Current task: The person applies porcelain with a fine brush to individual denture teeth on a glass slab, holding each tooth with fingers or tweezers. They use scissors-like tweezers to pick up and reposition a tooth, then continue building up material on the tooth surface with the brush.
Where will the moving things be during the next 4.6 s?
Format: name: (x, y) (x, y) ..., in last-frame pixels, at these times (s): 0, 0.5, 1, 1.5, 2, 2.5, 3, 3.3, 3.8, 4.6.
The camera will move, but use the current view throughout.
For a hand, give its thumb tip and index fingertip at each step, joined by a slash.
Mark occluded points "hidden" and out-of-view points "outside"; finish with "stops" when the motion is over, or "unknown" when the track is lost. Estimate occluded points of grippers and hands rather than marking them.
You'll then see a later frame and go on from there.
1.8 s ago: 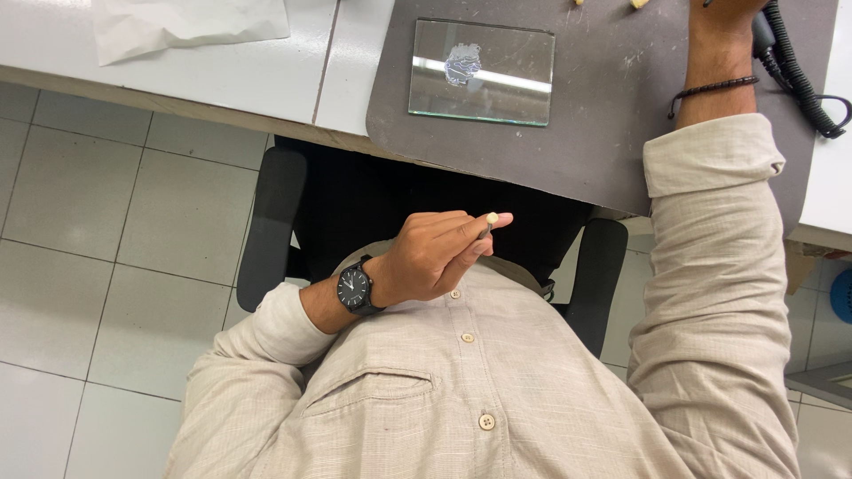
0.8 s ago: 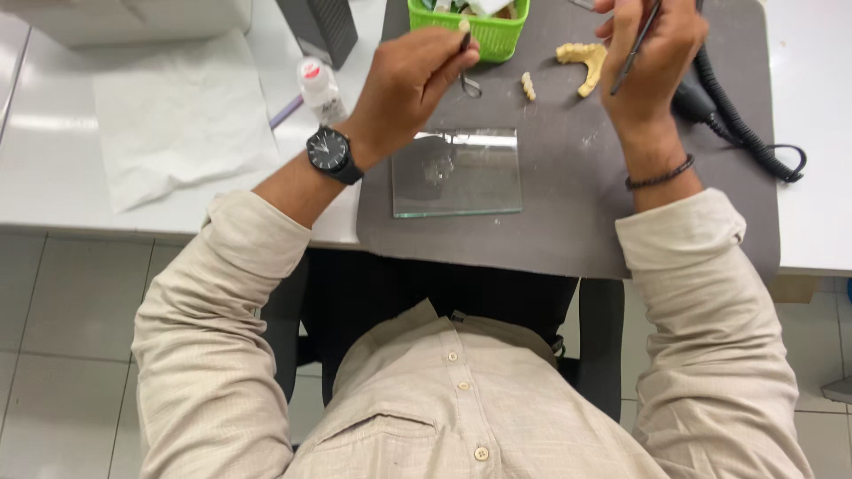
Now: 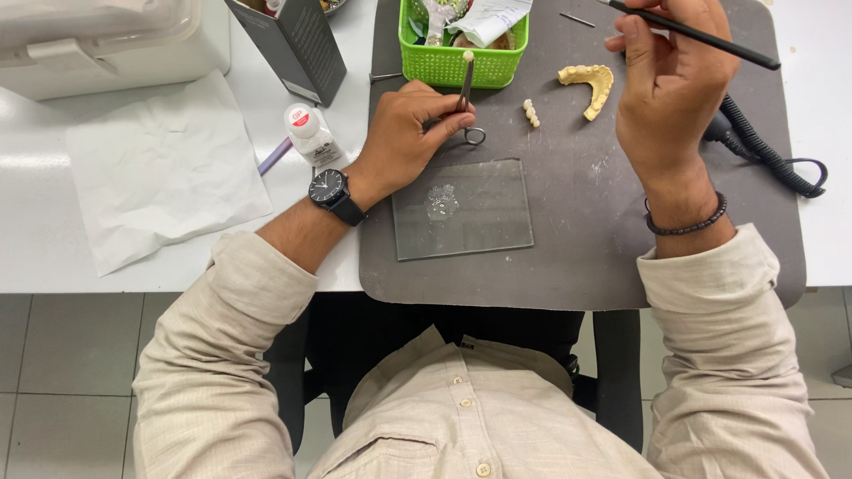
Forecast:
steel scissor-like forceps: (465, 98) (476, 113) (485, 119) (474, 122) (489, 153) (487, 163) (490, 166) (414, 102) (439, 163) (804, 363)
fine black-handled brush: (682, 29) (549, 66) (518, 88) (620, 76) (524, 135) (520, 141) (520, 140) (567, 93) (534, 123) hidden
small ivory denture tooth: (469, 56) (449, 27) (465, 38) (502, 107) (500, 173) (492, 185) (493, 188) (393, 63) (440, 151) outside
left hand: (472, 118)/(472, 107) (480, 128)/(500, 133) (489, 142)/(509, 141) (485, 133)/(490, 108) (480, 151)/(492, 133) (481, 159)/(492, 140) (482, 157)/(487, 142) (454, 116)/(459, 99) (493, 172)/(512, 139) (823, 447)/(768, 414)
right hand: (637, 24)/(633, 2) (560, 72)/(557, 52) (550, 75)/(539, 72) (579, 79)/(582, 43) (480, 157)/(482, 132) (475, 172)/(477, 145) (476, 166)/(485, 139) (502, 124)/(525, 122) (487, 161)/(512, 163) (806, 313)/(829, 319)

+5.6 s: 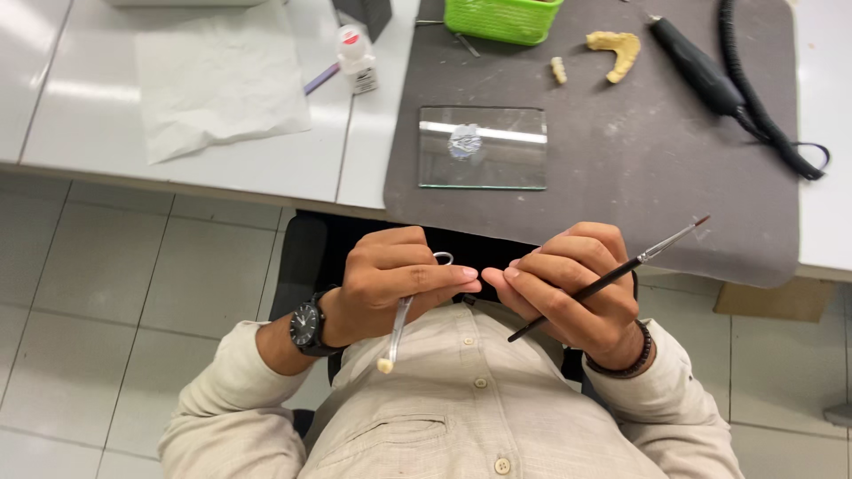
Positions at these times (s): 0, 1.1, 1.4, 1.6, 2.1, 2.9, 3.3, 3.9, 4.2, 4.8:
steel scissor-like forceps: (403, 309) (198, 362) (202, 365) (175, 260) (408, 26) (493, 87) (496, 88) (505, 85) (499, 92) (486, 73)
fine black-handled brush: (608, 278) (372, 261) (370, 260) (409, 106) (500, 95) (587, 84) (638, 73) (687, 82) (679, 104) (652, 114)
small ivory denture tooth: (385, 365) hidden hidden (100, 304) outside (491, 102) (502, 106) (520, 112) (503, 117) (506, 78)
left hand: (473, 292)/(472, 272) (284, 337)/(260, 304) (286, 341)/(260, 308) (235, 224)/(245, 222) (417, 44)/(439, 50) (494, 100)/(516, 64) (492, 103)/(509, 72) (489, 90)/(514, 72) (485, 91)/(516, 70) (487, 84)/(487, 83)
right hand: (481, 275)/(507, 272) (270, 291)/(260, 281) (270, 292)/(258, 285) (347, 188)/(359, 167) (658, 17)/(676, 1) (536, 105)/(541, 72) (680, 66)/(602, 55) (664, 82)/(674, 65) (649, 96)/(659, 81) (592, 105)/(611, 87)

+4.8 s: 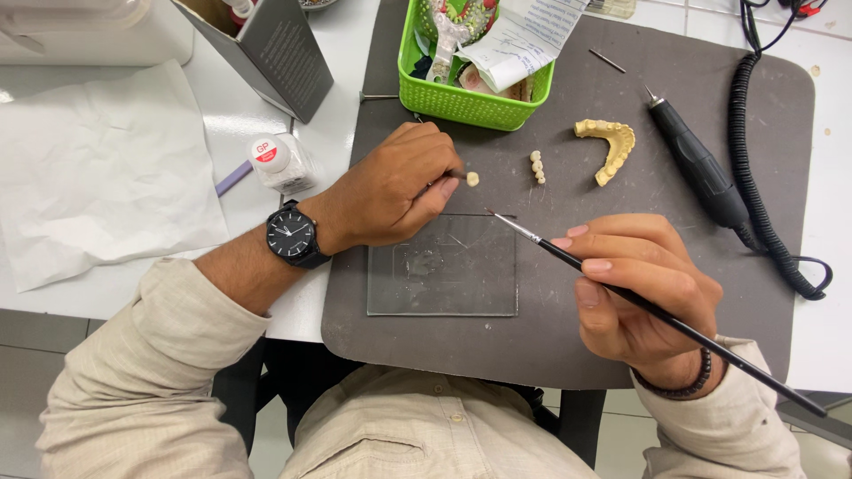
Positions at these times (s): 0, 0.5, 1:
steel scissor-like forceps: (449, 172) (451, 190) (456, 181)
fine black-handled brush: (652, 309) (633, 344) (622, 323)
small ivory denture tooth: (473, 178) (464, 207) (469, 191)
right hand: (577, 268)/(601, 257) (569, 308)/(584, 287) (560, 290)/(578, 272)

